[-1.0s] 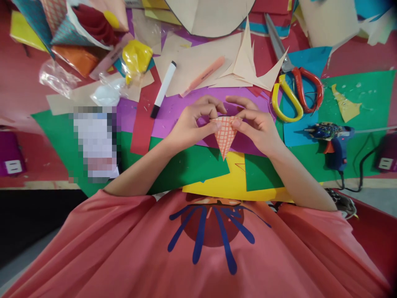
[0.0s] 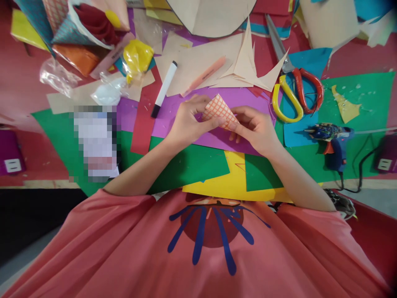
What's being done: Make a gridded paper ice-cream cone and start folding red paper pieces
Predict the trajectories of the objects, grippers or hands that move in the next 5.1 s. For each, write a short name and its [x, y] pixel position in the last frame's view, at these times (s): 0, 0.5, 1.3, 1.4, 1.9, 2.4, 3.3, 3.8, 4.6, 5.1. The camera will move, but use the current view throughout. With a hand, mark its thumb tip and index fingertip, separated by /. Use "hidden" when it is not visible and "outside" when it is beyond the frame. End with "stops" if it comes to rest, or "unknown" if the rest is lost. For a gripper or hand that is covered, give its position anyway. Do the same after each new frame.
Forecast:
orange gridded paper cone: [221, 113] [219, 107] [219, 113] [219, 113] [219, 106] [221, 108] [216, 112] [214, 123] [216, 131] [221, 124]
left hand: [229, 119]/[218, 121] [220, 105]/[216, 101] [220, 106]/[221, 118] [218, 106]/[220, 117] [215, 99]/[216, 103] [216, 97]/[212, 106] [203, 99]/[192, 107] [204, 117]/[191, 122] [213, 129]/[198, 132] [210, 113]/[204, 121]
right hand: [226, 126]/[222, 114] [235, 122]/[228, 108] [231, 132]/[224, 125] [233, 131]/[224, 125] [238, 120]/[236, 105] [240, 120]/[235, 113] [247, 114]/[243, 113] unknown

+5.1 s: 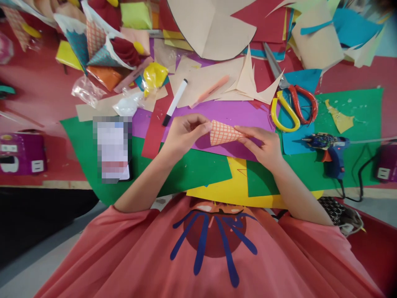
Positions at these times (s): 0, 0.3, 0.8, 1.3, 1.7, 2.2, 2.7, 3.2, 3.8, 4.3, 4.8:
orange gridded paper cone: [224, 132] [223, 128] [221, 126] [219, 136] [218, 136] [218, 134] [218, 135] [220, 135] [220, 136] [221, 138] [222, 140]
left hand: [215, 123]/[210, 130] [215, 115]/[205, 125] [215, 132]/[208, 97] [226, 145]/[227, 130] [226, 144]/[227, 130] [221, 137]/[222, 128] [222, 138]/[224, 129] [224, 141]/[225, 128] [222, 137]/[222, 130] [225, 141]/[225, 133] [225, 142]/[226, 137]
right hand: [238, 139]/[231, 129] [241, 134]/[237, 126] [242, 132]/[238, 123] [235, 141]/[231, 133] [236, 139]/[234, 132] [242, 135]/[241, 131] [241, 134]/[239, 131] [238, 135]/[237, 127] [237, 137]/[234, 132] [237, 138]/[232, 138] [235, 140]/[230, 139]

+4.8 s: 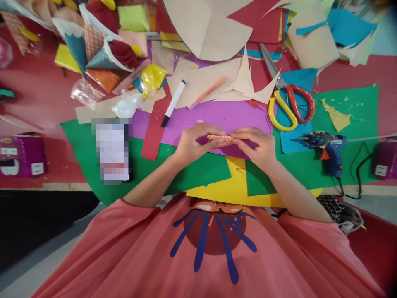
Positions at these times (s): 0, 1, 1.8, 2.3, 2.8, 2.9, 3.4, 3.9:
orange gridded paper cone: [220, 140] [224, 137] [213, 121] [213, 117] [202, 97] stops
beige tissue roll: [313, 40] [313, 40] [313, 40] [311, 35] [352, 20] [307, 54] [253, 112] [240, 122]
blue hot glue gun: [328, 147] [328, 147] [340, 135] stops
left hand: [224, 141]/[224, 136] [220, 132]/[221, 128] [206, 116]/[210, 111] [213, 127]/[210, 111] [198, 111]/[192, 91] [197, 110]/[191, 90] [226, 113]/[227, 111] [227, 116]/[220, 120]
right hand: [233, 140]/[228, 139] [320, 158]/[333, 148] [332, 123]/[372, 103] [294, 58]/[322, 46] [380, 13]/[331, 16] [312, 77]/[293, 73] [252, 111]/[239, 106] [246, 122]/[236, 109]

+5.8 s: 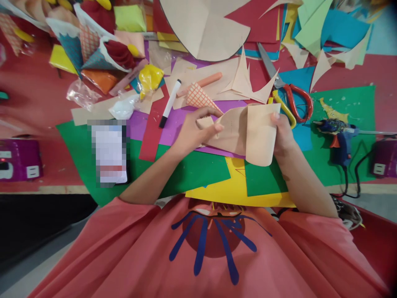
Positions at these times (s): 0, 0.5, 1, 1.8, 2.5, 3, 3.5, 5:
beige tissue roll: hidden [257, 135] [257, 137] [252, 144] [256, 141] [257, 140] hidden [238, 36]
beige tissue sheet: [227, 131] [222, 133] [222, 136] [219, 139] [218, 138] [218, 141] [217, 138] [220, 138]
left hand: [225, 121]/[221, 118] [226, 117]/[217, 129] [223, 119]/[214, 130] [226, 117]/[217, 129] [226, 121]/[220, 125] [226, 130]/[206, 135] [223, 125]/[215, 132] [221, 121]/[219, 128]

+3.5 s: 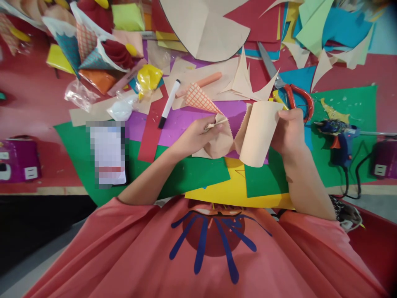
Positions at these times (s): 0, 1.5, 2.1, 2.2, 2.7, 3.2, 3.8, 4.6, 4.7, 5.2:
beige tissue sheet: [217, 139] [220, 139] [223, 136] [226, 137] [233, 140] [228, 138] [228, 140] [229, 142] [229, 141] [231, 139]
left hand: [222, 126]/[215, 132] [221, 122]/[219, 129] [207, 101]/[212, 109] [208, 104]/[213, 107] [229, 135]/[235, 123] [226, 153]/[221, 122] [213, 151]/[216, 132] [209, 156]/[209, 157] [210, 154]/[209, 155] [211, 140]/[208, 143]

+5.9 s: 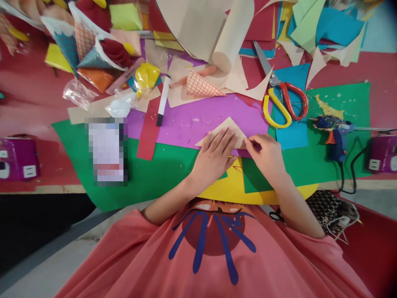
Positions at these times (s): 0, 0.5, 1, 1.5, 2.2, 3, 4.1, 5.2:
beige tissue sheet: [228, 133] [228, 133] [228, 133] [219, 125] [221, 124] [223, 123] [227, 114] [222, 110]
right hand: [246, 140]/[247, 147] [247, 138]/[246, 143] [245, 141]/[247, 138] [228, 156]/[220, 137] [230, 157]/[227, 136] [247, 136]/[240, 135] [236, 118]/[242, 122] [236, 117]/[242, 118]

